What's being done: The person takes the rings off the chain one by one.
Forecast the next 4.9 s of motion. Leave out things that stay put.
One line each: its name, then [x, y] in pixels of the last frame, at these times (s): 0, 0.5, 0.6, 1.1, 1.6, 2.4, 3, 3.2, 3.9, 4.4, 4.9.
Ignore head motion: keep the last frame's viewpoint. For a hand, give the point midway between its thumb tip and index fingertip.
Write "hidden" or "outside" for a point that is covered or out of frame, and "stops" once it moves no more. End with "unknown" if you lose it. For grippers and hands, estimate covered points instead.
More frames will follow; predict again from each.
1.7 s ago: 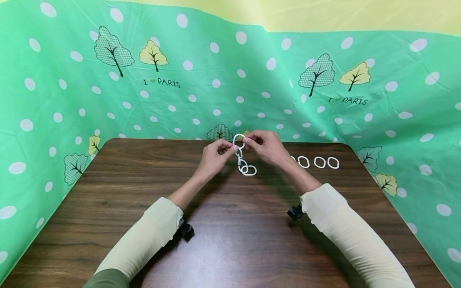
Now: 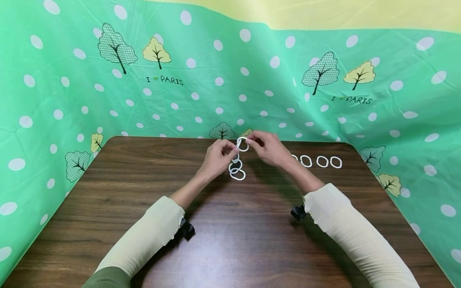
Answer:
white plastic ring: [243, 144] [242, 148] [242, 148] [244, 149] [245, 149] [250, 147] [265, 154] [266, 157] [268, 161] stops
white plastic ring: [238, 174] [225, 173] [225, 173] [225, 172] [226, 171] [225, 169] [228, 167] stops
right hand: [254, 143] [252, 146] [252, 146] [253, 146] [256, 146] [260, 143] [276, 150] [277, 154] [280, 156] [274, 148] [261, 143]

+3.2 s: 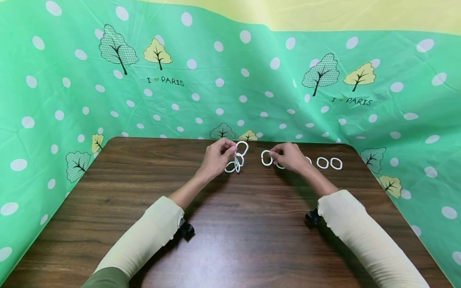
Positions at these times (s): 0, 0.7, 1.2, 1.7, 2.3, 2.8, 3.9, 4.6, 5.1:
right hand: [278, 155] [280, 157] [274, 149] [261, 144] [254, 145] stops

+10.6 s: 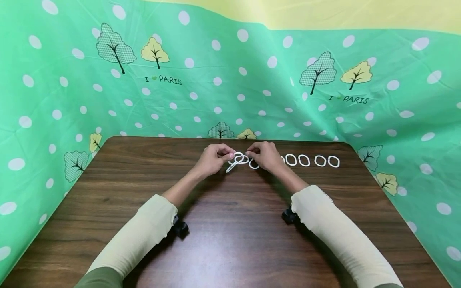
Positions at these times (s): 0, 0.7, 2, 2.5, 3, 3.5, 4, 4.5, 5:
white plastic ring: [242, 159] [240, 158] [238, 156] [238, 157] [235, 157] [235, 157] [237, 155] [245, 149] [256, 148]
left hand: [241, 155] [243, 154] [239, 167] stops
right hand: [253, 152] [248, 155] [249, 154] [248, 155] [246, 156] [247, 155] [249, 153] [258, 146] [269, 146]

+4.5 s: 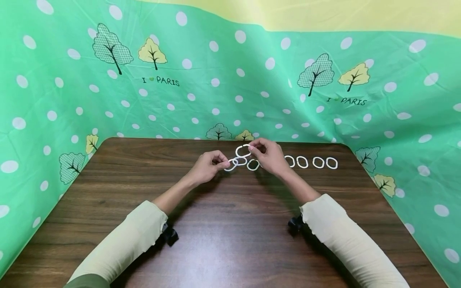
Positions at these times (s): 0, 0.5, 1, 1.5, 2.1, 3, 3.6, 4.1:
white plastic ring: [243, 150] [254, 149] [255, 152] stops
white plastic ring: [230, 165] [231, 165] [231, 165] [232, 165] [233, 165] [230, 167] [225, 167] [221, 169]
left hand: [235, 165] [236, 165] [236, 165] [237, 164] [239, 165] [235, 165] [230, 166] [226, 167]
right hand: [256, 147] [267, 147] [268, 149] [269, 151] [270, 152] [261, 157] [251, 166] [252, 168]

